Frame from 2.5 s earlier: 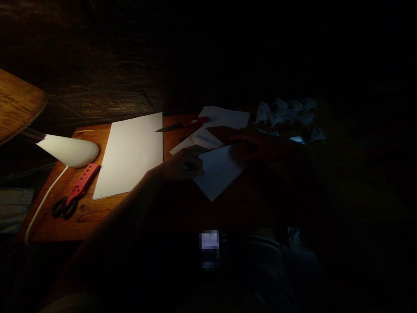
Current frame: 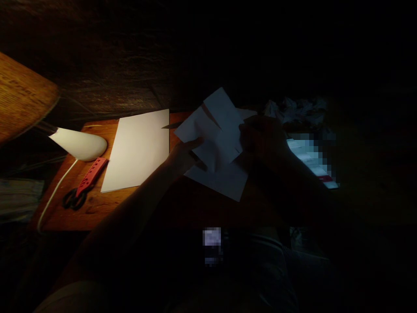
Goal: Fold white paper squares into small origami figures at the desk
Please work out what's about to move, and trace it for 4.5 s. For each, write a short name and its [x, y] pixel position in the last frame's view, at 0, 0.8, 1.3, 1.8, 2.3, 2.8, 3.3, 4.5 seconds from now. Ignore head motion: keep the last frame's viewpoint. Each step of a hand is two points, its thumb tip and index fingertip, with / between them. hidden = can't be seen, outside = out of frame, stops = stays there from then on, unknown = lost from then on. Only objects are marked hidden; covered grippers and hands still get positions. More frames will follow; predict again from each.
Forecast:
creased white paper sheet: [210, 132] [211, 159] [207, 161] [204, 160] [203, 160] [203, 160] [203, 160] [206, 159]
left hand: [204, 139]/[205, 136] [206, 144]/[206, 126] [217, 166]/[219, 142] [212, 167]/[218, 141] [218, 170]/[223, 142] [215, 171]/[220, 143] [216, 170]/[221, 145] [211, 166]/[206, 135]
right hand: [235, 125]/[242, 129] [233, 139]/[227, 138] [222, 148]/[217, 142] [208, 165]/[215, 139] [200, 175]/[205, 133] [201, 169]/[206, 135] [203, 165]/[204, 132] [219, 162]/[219, 122]

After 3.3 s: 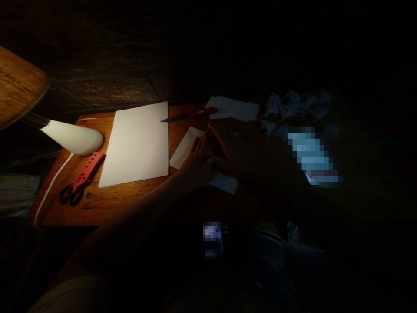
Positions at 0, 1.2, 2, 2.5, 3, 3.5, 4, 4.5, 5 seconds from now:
left hand: [217, 165]/[222, 139] [211, 161]/[206, 129] [209, 159]/[200, 131] [209, 159]/[210, 135] [210, 159]/[215, 147] [210, 158]/[215, 147] [209, 159]/[213, 148] [204, 153]/[206, 142] [202, 153]/[205, 141]
right hand: [203, 160]/[205, 126] [220, 156]/[220, 115] [223, 154]/[225, 117] [226, 152]/[224, 121] [213, 159]/[207, 124] [213, 158]/[208, 125] [212, 158]/[209, 125] [212, 151]/[216, 121] [217, 154]/[214, 125]

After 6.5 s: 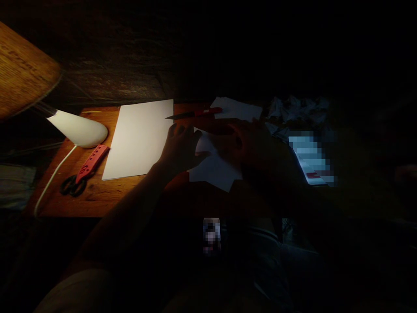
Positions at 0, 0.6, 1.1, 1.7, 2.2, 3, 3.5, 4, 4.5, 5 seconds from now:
creased white paper sheet: [207, 153] [211, 154] [221, 150] [205, 150] [202, 140] [202, 154] stops
red-handled knife: [194, 114] [194, 114] [194, 114] [194, 114] [194, 114] [197, 113] [223, 139] [253, 170] [248, 164] [252, 167]
left hand: [208, 151]/[203, 138] [209, 144]/[209, 135] [205, 129]/[201, 121] [187, 122]/[188, 114] [203, 147]/[215, 138] [212, 157]/[221, 147] [216, 159]/[221, 144] [218, 158]/[226, 142] [218, 157]/[225, 143] [221, 162]/[227, 144]
right hand: [224, 145]/[225, 126] [222, 147]/[219, 125] [240, 123]/[240, 112] [233, 138]/[226, 134] [225, 144]/[222, 142] [203, 113]/[204, 111] unknown

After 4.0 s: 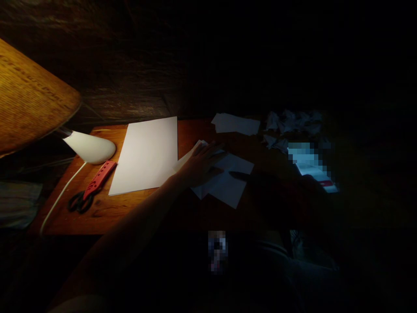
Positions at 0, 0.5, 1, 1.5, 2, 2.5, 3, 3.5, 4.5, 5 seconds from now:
red-handled knife: [255, 181] [251, 175] [255, 178] [250, 183] [251, 181] [253, 175] [248, 170] [250, 165] [240, 159] [241, 158]
left hand: [221, 170]/[227, 154] [221, 169]/[227, 156] [224, 174]/[228, 156] [222, 169]/[228, 155] [222, 169]/[229, 156] [223, 171]/[224, 148] stops
right hand: [279, 189]/[273, 186] [258, 183]/[255, 179] [273, 191]/[267, 186] [276, 198]/[268, 193] [270, 194]/[261, 185] [259, 181]/[256, 178] [243, 174]/[242, 169] [261, 171]/[259, 169] [246, 162]/[243, 161] [243, 158]/[241, 158]

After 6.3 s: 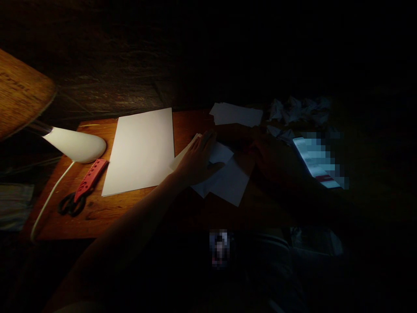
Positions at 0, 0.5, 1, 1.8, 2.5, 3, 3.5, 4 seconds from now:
red-handled knife: [248, 146] [252, 146] [234, 138] [238, 134] [256, 117] [274, 103] [269, 110] [243, 114]
narrow white paper strip: hidden hidden hidden hidden [216, 138] [240, 115] [235, 114] [235, 114]
left hand: [222, 164]/[217, 134] [218, 152]/[215, 130] [225, 169]/[223, 140] [225, 169]/[219, 136] [216, 144]/[213, 129] [238, 124]/[236, 108] [219, 137]/[220, 123] [223, 160]/[229, 156]
right hand: [251, 150]/[249, 151] [256, 154]/[251, 155] [232, 146]/[231, 146] [236, 141]/[237, 141] [257, 120]/[257, 122] [280, 108]/[272, 106] [268, 113]/[263, 112] [243, 117]/[243, 118]

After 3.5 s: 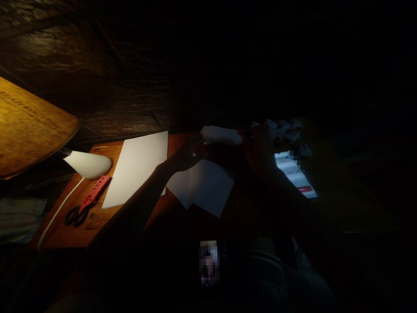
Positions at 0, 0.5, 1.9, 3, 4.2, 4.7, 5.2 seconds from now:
creased white paper sheet: [189, 181] [189, 180] [206, 169] [205, 149] [204, 168] [198, 158] [197, 157]
red-handled knife: [244, 133] [226, 135] [221, 138] stops
left hand: [206, 155]/[208, 143] [209, 175]/[215, 172] [192, 147]/[186, 153] [192, 147]/[184, 152] [191, 151]/[196, 152] [200, 158]/[196, 150] [203, 155]/[198, 157]
right hand: [243, 135]/[240, 134] [227, 138]/[228, 138] [220, 140]/[228, 147] [234, 129]/[230, 140] [215, 149]/[217, 154] [218, 138]/[212, 148] [205, 158]/[213, 160]

